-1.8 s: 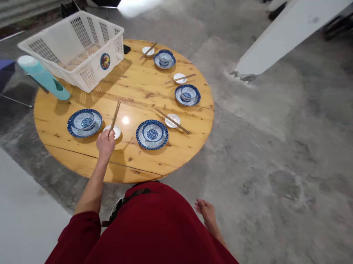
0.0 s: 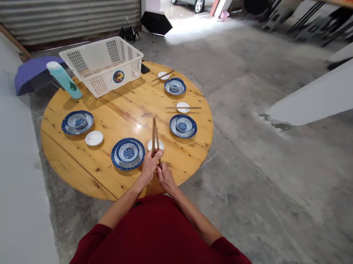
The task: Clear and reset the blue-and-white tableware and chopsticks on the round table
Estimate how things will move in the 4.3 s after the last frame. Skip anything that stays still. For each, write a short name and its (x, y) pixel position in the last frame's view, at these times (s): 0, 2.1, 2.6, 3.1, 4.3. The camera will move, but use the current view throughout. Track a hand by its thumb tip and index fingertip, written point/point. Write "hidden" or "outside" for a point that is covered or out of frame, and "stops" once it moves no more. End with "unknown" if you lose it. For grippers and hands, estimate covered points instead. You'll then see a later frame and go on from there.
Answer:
bunch of wooden chopsticks: (154, 139) (190, 165) (274, 173) (259, 143) (196, 108)
right hand: (156, 167)/(157, 170) (179, 156)/(173, 164) (272, 162)/(256, 167) (262, 138)/(249, 140) (198, 107)/(198, 109)

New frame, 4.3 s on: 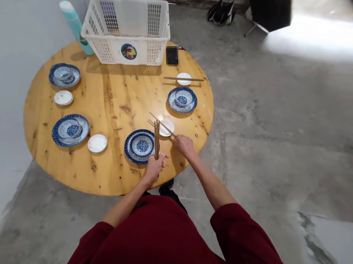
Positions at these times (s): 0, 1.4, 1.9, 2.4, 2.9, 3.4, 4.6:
bunch of wooden chopsticks: (157, 140) (189, 146) (178, 150) (254, 168) (294, 175) (274, 120) (207, 75)
left hand: (166, 152)/(168, 159) (182, 152)/(180, 153) unknown
right hand: (177, 140)/(178, 141) (177, 138)/(174, 142) (169, 145)/(165, 149) (251, 160)/(236, 160) (291, 169)/(271, 166) (277, 115)/(260, 117) (201, 79)/(200, 80)

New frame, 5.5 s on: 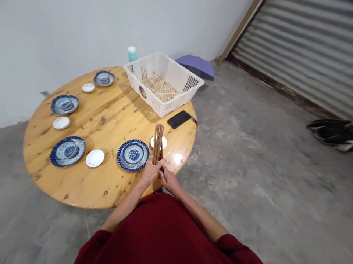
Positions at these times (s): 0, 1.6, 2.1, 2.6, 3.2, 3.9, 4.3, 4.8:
bunch of wooden chopsticks: (158, 145) (159, 158) (152, 172) (174, 150) (220, 131) (201, 114) (200, 66) (176, 80)
right hand: (159, 172)/(158, 172) (148, 160)/(147, 162) (143, 170)/(141, 171) (161, 150)/(162, 153) (221, 136)/(214, 138) (200, 114)/(200, 121) (194, 70)/(197, 76) (175, 85)/(175, 87)

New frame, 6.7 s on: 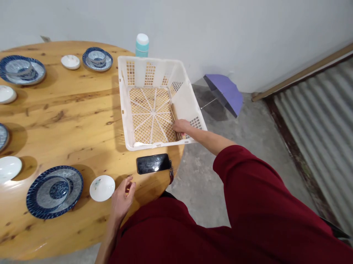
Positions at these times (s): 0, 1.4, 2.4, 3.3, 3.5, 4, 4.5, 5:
left hand: (134, 183)/(133, 179) (115, 219)/(118, 212) outside/(110, 257) outside outside outside outside outside

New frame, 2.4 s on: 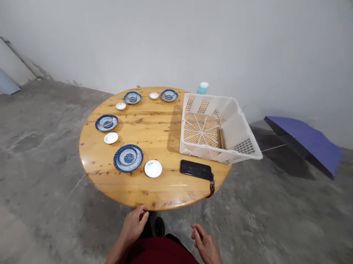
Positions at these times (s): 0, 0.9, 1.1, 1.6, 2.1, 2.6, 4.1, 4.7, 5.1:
left hand: (146, 212)/(148, 212) (137, 240)/(140, 235) (114, 240)/(118, 234) (52, 240)/(60, 233) (60, 195)/(67, 191) (61, 174)/(67, 173) (67, 112)/(72, 113) (87, 97)/(90, 99) (96, 90)/(99, 93)
right hand: (193, 226)/(189, 228) (183, 239)/(180, 238) (161, 229)/(160, 228) (101, 225)/(101, 224) (86, 189)/(85, 190) (84, 162)/(83, 164) (77, 114)/(77, 115) (92, 105)/(93, 106) (95, 99)/(97, 100)

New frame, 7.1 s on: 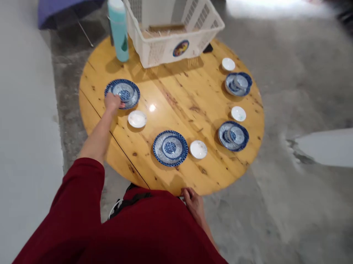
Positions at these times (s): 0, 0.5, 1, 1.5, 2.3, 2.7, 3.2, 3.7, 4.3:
blue-and-white patterned bowl: (130, 101) (169, 130) (173, 145) (172, 145) (181, 173) (202, 187) (253, 217) (262, 193) (253, 138)
blue-and-white patterned bowl: (170, 147) (170, 147) (170, 147) (173, 147) (181, 175) (204, 191) (259, 223) (270, 198) (262, 140)
right hand: (186, 190)/(181, 191) (198, 150)/(192, 148) (188, 147)/(187, 143) (185, 147)/(187, 142) (194, 181)/(191, 184) (220, 200)/(215, 202) (285, 237)/(276, 237) (296, 206)/(289, 208) (287, 139)/(289, 146)

